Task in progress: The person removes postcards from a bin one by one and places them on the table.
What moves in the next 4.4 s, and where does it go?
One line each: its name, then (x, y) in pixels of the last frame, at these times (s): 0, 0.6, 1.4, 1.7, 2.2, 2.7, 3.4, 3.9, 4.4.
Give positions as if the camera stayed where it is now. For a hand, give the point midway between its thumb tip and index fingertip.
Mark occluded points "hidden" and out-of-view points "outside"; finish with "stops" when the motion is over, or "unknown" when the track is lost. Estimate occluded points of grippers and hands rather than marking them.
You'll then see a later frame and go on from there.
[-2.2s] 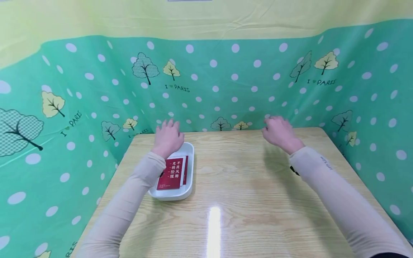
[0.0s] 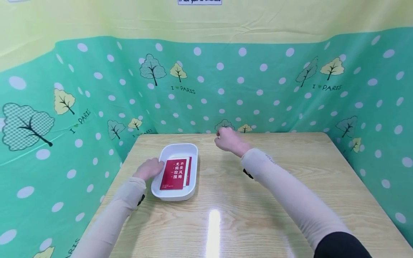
right hand: (214, 137) (203, 142) (182, 157) (179, 164) (178, 168) stops

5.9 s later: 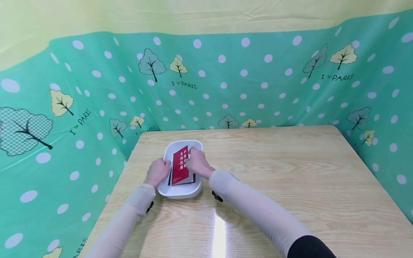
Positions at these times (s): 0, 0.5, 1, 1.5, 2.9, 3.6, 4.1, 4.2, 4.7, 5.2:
red postcard with white Chinese text: (181, 165) (185, 160) (188, 159) (192, 156) (211, 150) (220, 150) (223, 153) (223, 153) (225, 156) (225, 157)
right hand: (185, 158) (191, 153) (194, 152) (199, 149) (218, 145) (227, 145) (230, 147) (231, 148) (231, 151) (232, 155)

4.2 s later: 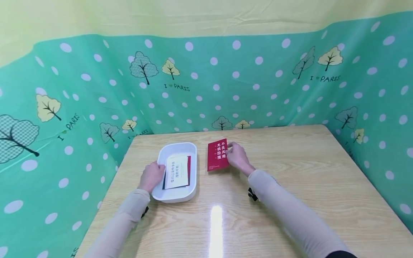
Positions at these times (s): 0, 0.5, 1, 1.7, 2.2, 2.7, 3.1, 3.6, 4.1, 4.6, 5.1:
right hand: (225, 149) (226, 153) (226, 156) (228, 160) (228, 160) (222, 169) (222, 174) (221, 175) (221, 175) (220, 173) (220, 170)

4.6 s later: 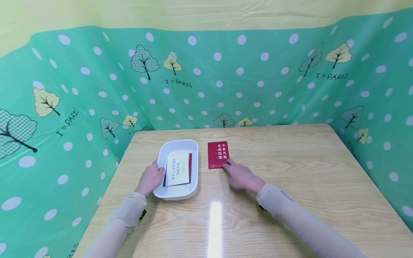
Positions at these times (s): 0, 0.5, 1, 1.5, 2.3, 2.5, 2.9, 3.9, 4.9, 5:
right hand: (222, 171) (221, 168) (220, 167) (219, 167) (220, 166) (220, 166) (222, 164) (219, 152) (194, 143) (190, 144)

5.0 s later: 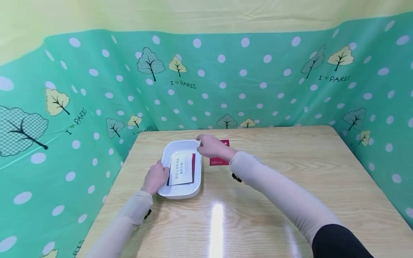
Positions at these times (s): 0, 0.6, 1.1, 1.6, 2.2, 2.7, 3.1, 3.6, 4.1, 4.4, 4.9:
right hand: (194, 144) (184, 157) (182, 163) stops

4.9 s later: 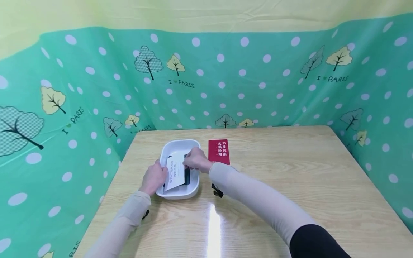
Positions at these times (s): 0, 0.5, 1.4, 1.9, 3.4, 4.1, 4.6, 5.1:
white postcard with dark Chinese text: (176, 171) (178, 167) (185, 161) (192, 156) (214, 150) (224, 151) (226, 151) (230, 151)
right hand: (180, 165) (184, 162) (192, 154) (200, 150) (223, 146) (232, 147) (235, 148) (239, 146)

